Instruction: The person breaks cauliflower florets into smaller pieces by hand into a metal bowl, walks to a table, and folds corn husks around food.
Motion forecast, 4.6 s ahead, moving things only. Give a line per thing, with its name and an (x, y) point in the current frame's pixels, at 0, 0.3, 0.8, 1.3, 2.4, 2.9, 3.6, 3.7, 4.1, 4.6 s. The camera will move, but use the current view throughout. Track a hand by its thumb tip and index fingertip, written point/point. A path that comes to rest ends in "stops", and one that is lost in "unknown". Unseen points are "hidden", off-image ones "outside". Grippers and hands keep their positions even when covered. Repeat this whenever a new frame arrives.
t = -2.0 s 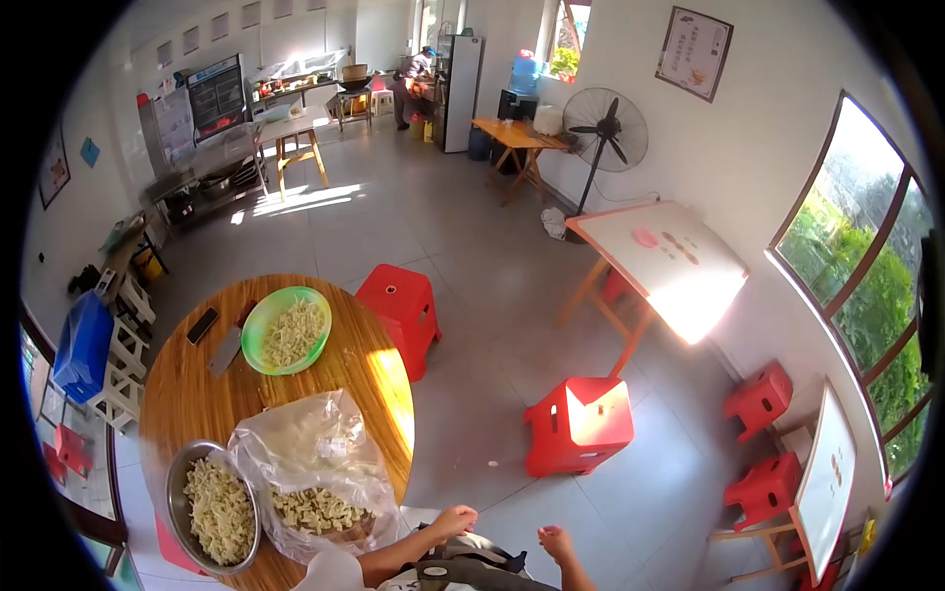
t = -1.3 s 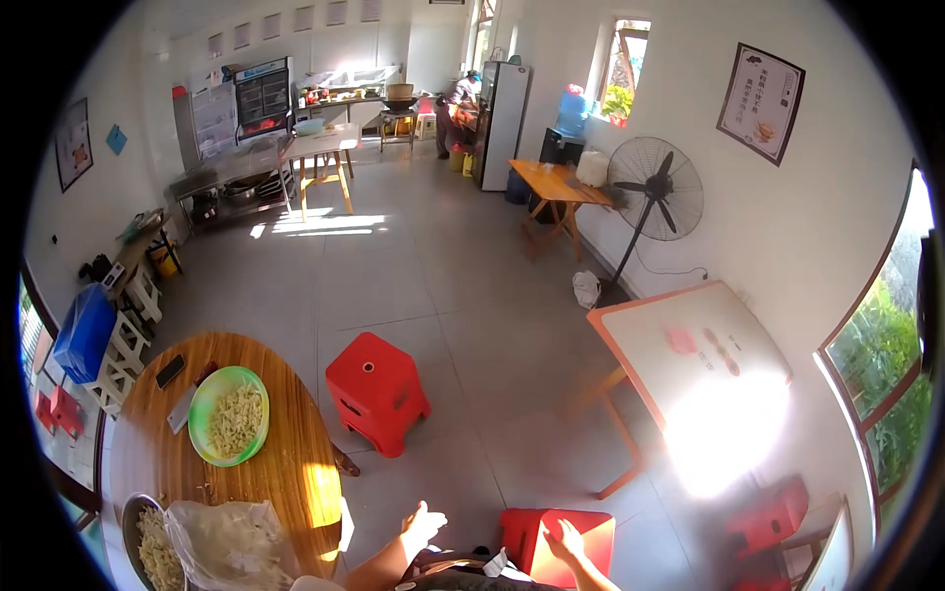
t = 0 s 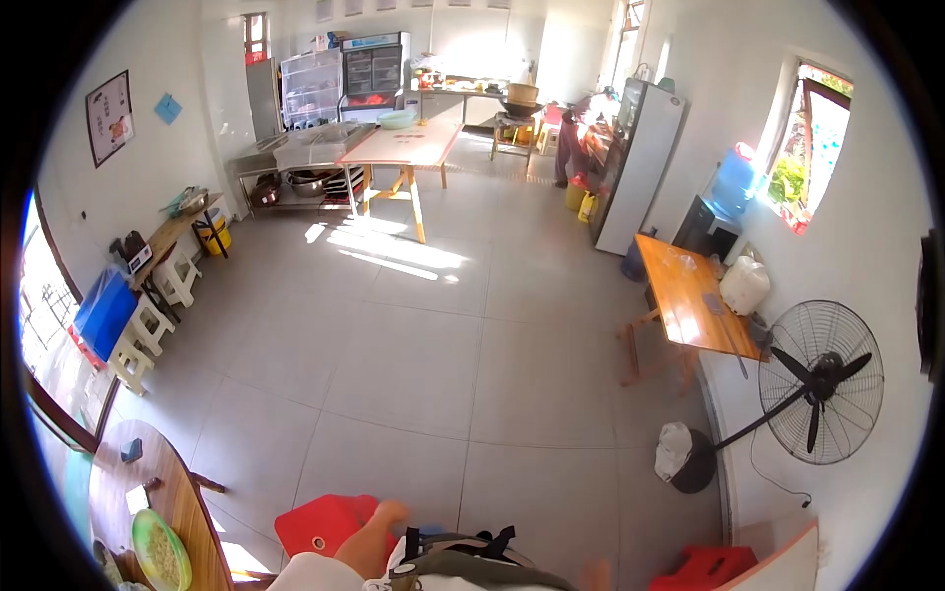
left hand: (410, 508)/(403, 506) (359, 451)/(363, 456) (482, 287)/(480, 294) (473, 266)/(472, 272) (481, 173)/(480, 182) (459, 165)/(458, 168) (458, 125)/(458, 127) (447, 119)/(447, 120) (427, 120)/(426, 119) (424, 122)/(424, 122)
right hand: (580, 556)/(585, 559) (576, 357)/(575, 366) (590, 391)/(594, 399) (571, 220)/(574, 224) (557, 152)/(560, 156) (474, 136)/(472, 140) (440, 117)/(439, 119) (435, 118)/(434, 120) stops

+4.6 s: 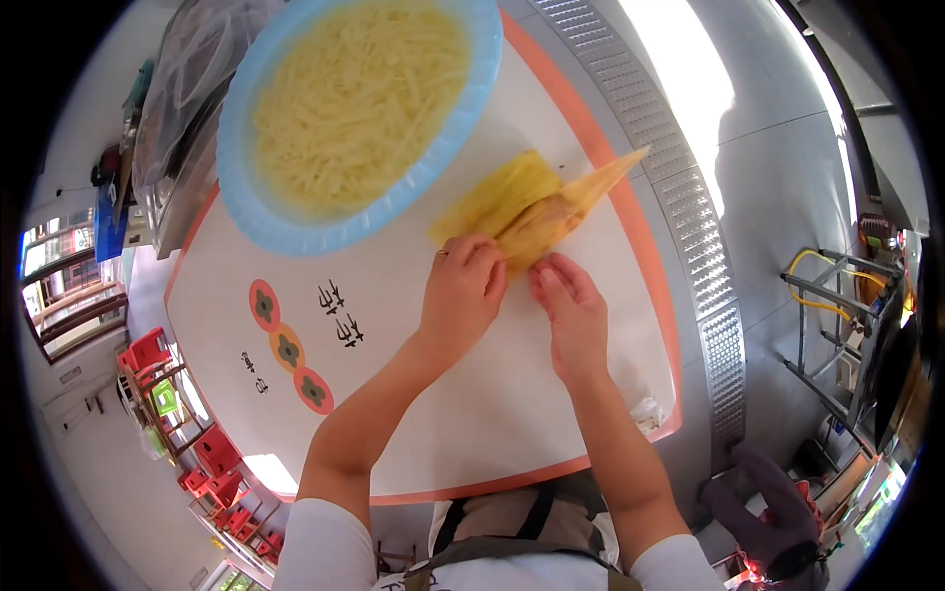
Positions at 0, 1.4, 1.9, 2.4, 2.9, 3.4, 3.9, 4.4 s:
open corn husk with yellow filling: (549, 219) (524, 233) (529, 246) (543, 288) (547, 285) (541, 287) stops
left hand: (494, 265)/(495, 256) (459, 245)/(483, 239) (459, 250)/(491, 233) (475, 277)/(492, 276) (475, 275)/(476, 263) (478, 329)/(475, 318) (484, 323)/(479, 314) (478, 335)/(474, 326)
right hand: (549, 272)/(550, 256) (567, 264)/(544, 253) (551, 282)/(541, 266) (544, 326)/(541, 310) (600, 328)/(595, 322) (605, 295)/(601, 277) (601, 286)/(602, 281) (607, 301)/(605, 297)

